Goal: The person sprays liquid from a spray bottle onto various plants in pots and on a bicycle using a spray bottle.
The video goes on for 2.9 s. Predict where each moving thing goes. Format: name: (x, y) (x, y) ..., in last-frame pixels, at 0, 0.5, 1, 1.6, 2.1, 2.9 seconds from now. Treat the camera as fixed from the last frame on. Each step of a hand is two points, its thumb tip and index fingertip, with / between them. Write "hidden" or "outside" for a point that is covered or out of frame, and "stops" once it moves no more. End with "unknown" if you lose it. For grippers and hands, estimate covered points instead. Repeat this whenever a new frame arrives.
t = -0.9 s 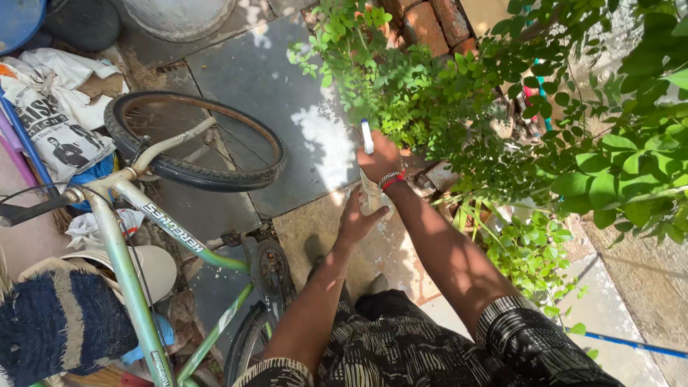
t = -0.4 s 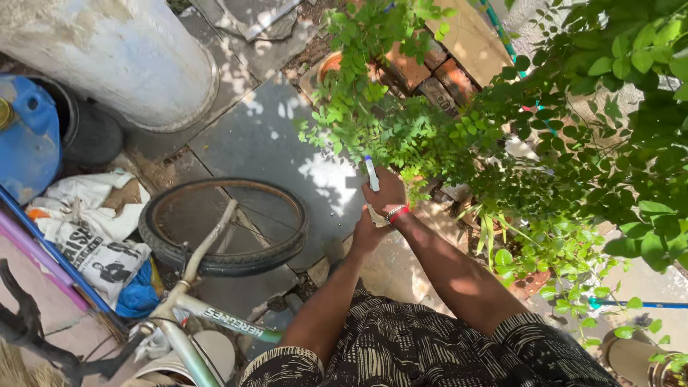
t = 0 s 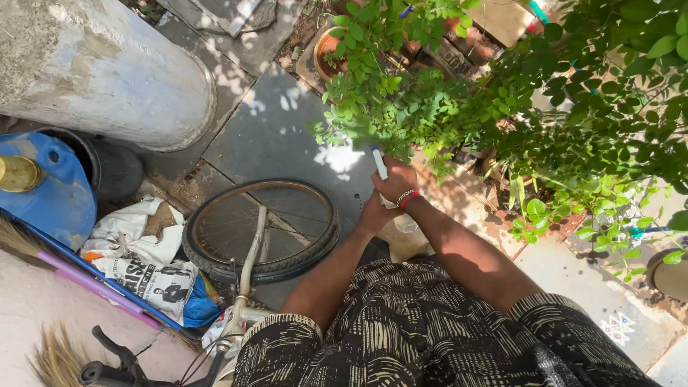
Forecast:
clear spray bottle with white and blue nozzle: (385, 185) (371, 196) (363, 196) (360, 186) (359, 181) (346, 150)
left hand: (405, 210)/(386, 180) (399, 220)/(384, 193) (395, 215)/(381, 198) (378, 208)/(373, 182) (366, 205)/(364, 180) (346, 173)/(351, 140)
right hand: (373, 175)/(383, 167) (360, 189)/(370, 180) (352, 193)/(360, 180) (342, 175)/(356, 163) (338, 160)/(356, 148) (332, 141)/(351, 121)

